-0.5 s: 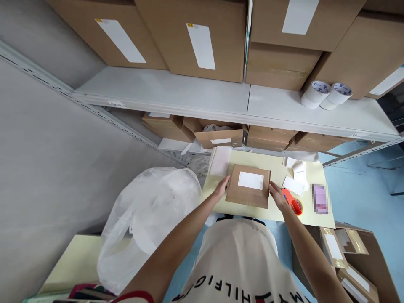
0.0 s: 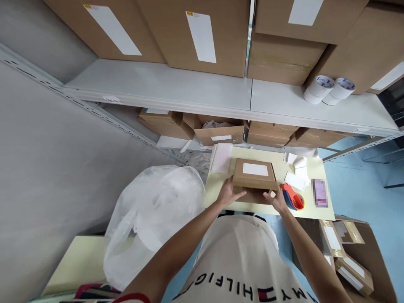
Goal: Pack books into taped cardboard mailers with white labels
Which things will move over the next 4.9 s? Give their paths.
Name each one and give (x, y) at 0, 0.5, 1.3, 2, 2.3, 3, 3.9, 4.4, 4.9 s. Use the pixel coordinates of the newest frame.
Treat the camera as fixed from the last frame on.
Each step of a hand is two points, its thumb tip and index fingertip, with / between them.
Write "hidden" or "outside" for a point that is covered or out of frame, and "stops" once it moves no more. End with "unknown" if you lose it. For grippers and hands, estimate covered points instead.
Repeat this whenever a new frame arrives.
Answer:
book wrapped in white foam: (222, 158) (222, 158) (222, 158) (222, 158) (221, 158) (222, 156) (255, 171) (249, 176) (249, 176)
left hand: (243, 193)/(236, 177) (230, 175)/(229, 170) (244, 194)/(234, 168) (232, 182)/(231, 172) (217, 168)/(209, 163) (215, 165)/(214, 160) (244, 166)/(248, 164) (238, 174)/(230, 162) (231, 182)/(231, 177)

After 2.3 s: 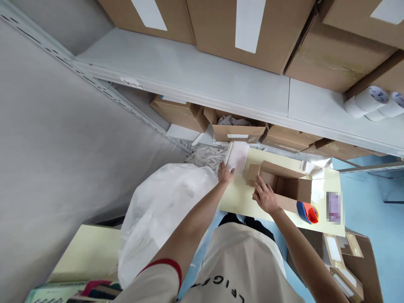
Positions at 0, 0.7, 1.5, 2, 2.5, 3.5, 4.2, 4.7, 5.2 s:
small brown cardboard box: (281, 186) (281, 186) (275, 185) (275, 184) (272, 189) (268, 187) (268, 188) (269, 188) (271, 197)
blue and orange tape dispenser: (307, 213) (307, 213) (307, 213) (307, 213) (307, 213) (307, 213) (307, 213) (305, 206) (302, 198)
book wrapped in white foam: (237, 157) (238, 155) (275, 178) (267, 182) (267, 182) (267, 182) hidden hidden hidden
left hand: (233, 169)/(225, 162) (231, 165)/(230, 160) (268, 174)/(271, 172) (259, 181)/(252, 167) (252, 188)/(251, 183) (251, 187)/(247, 177) (264, 198)/(269, 183) (262, 199)/(268, 183) (267, 213)/(270, 193)
right hand: (255, 193)/(253, 183) (254, 195)/(252, 184) (292, 196)/(305, 182) (295, 195)/(304, 181) unknown

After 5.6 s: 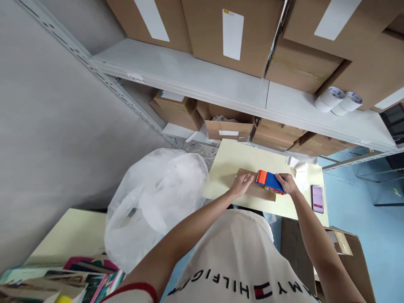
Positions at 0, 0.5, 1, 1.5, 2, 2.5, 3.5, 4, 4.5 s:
blue and orange tape dispenser: (270, 181) (266, 182) (268, 184) (267, 185) (268, 184) (283, 184) (288, 188) (295, 197) (295, 200)
left hand: (254, 176)/(255, 175) (247, 175)/(248, 179) (233, 178)/(233, 182) (240, 179)/(239, 173) (248, 195)/(255, 170) (243, 191)/(248, 167) (272, 196)/(272, 187) (260, 184)/(257, 171) unknown
right hand: (274, 173)/(283, 183) (271, 173)/(279, 185) (271, 178)/(277, 187) (271, 179)/(277, 188) (271, 178)/(277, 186) (288, 178)/(292, 188) (283, 184)/(286, 187) (294, 204)/(293, 203) (267, 201)/(272, 181)

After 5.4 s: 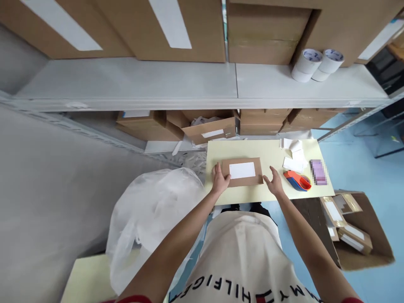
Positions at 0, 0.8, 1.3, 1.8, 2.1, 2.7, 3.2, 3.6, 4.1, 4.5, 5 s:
small brown cardboard box: (242, 172) (251, 170) (262, 168) (257, 171) (249, 175) (242, 172) (251, 162) (249, 164) (247, 166) (245, 165) (243, 166)
blue and orange tape dispenser: (297, 181) (294, 181) (288, 177) (276, 195) (270, 195) (265, 191) (263, 160) (263, 160) (271, 199) (267, 168) (273, 192)
left hand: (230, 175)/(221, 162) (263, 174)/(263, 166) (279, 167)/(276, 169) (258, 171)/(257, 171) (252, 174)/(251, 175) (246, 184)/(250, 176) (254, 155)/(249, 145) (255, 153)/(250, 145) (255, 154)/(251, 144) (250, 168)/(244, 152) (254, 173)/(254, 154)
right hand: (266, 176)/(271, 168) (294, 188)/(294, 188) (293, 179)/(286, 187) (279, 193)/(272, 204) (272, 193)/(265, 203) (268, 188)/(260, 192) (265, 152)/(261, 155) (265, 164)/(260, 153) (277, 208)/(270, 190) (270, 175)/(265, 163) (277, 198)/(268, 182)

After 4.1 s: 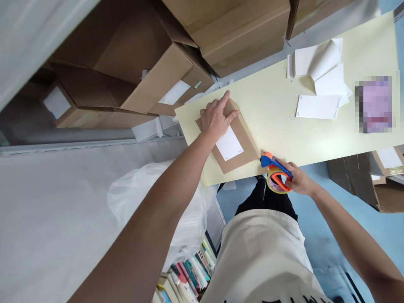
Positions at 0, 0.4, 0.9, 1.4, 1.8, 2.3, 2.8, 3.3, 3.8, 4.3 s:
small brown cardboard box: (227, 138) (225, 136) (220, 138) (223, 139) (227, 143) (227, 143) (211, 147) stops
blue and orange tape dispenser: (276, 172) (265, 129) (278, 164) (263, 130) (262, 133) (272, 172) (250, 127) (260, 163) (266, 185) (230, 212)
left hand: (237, 109)/(228, 90) (236, 138)/(218, 112) (244, 144)/(236, 110) (235, 129)/(212, 103) (237, 130)/(227, 101) (229, 125)/(210, 102) (241, 147)/(231, 119) (242, 147)/(231, 120) (218, 187)/(203, 154) (227, 248)/(212, 208)
right hand: (286, 182)/(276, 159) (271, 141)/(263, 119) (284, 172)/(271, 149) (267, 137)/(258, 120) (268, 143)/(258, 123) (275, 179)/(271, 157) (254, 133)/(245, 118) (270, 171)/(258, 157) (278, 199)/(277, 173) (250, 222)/(241, 222)

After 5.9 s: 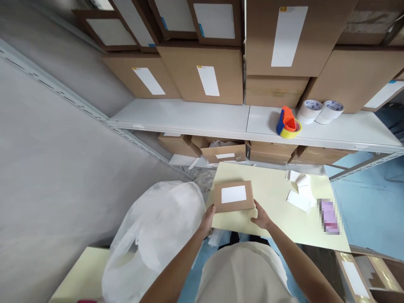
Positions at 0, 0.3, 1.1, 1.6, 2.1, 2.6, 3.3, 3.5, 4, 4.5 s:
small brown cardboard box: (234, 196) (237, 199) (253, 205) (251, 199) (245, 199) stops
white label sheet: (299, 200) (299, 200) (299, 200) (299, 200) (299, 200) (295, 201) (297, 199) (301, 197) (304, 192) (293, 192)
left hand: (216, 203)/(218, 202) (217, 211)/(220, 202) (235, 205)/(234, 198) (249, 213)/(251, 199) (276, 210)/(278, 199) (286, 207)/(284, 203) (285, 203)/(283, 201) (288, 198)/(286, 195) (296, 186)/(294, 186) (302, 197)/(299, 203)
right hand: (253, 218)/(251, 199) (252, 219)/(254, 203) (270, 210)/(272, 203) (258, 219)/(258, 202) (295, 209)/(296, 200) (300, 210)/(297, 206) (306, 209)/(302, 209) (307, 207)/(304, 210) (305, 199)/(303, 192) (299, 201)/(295, 203)

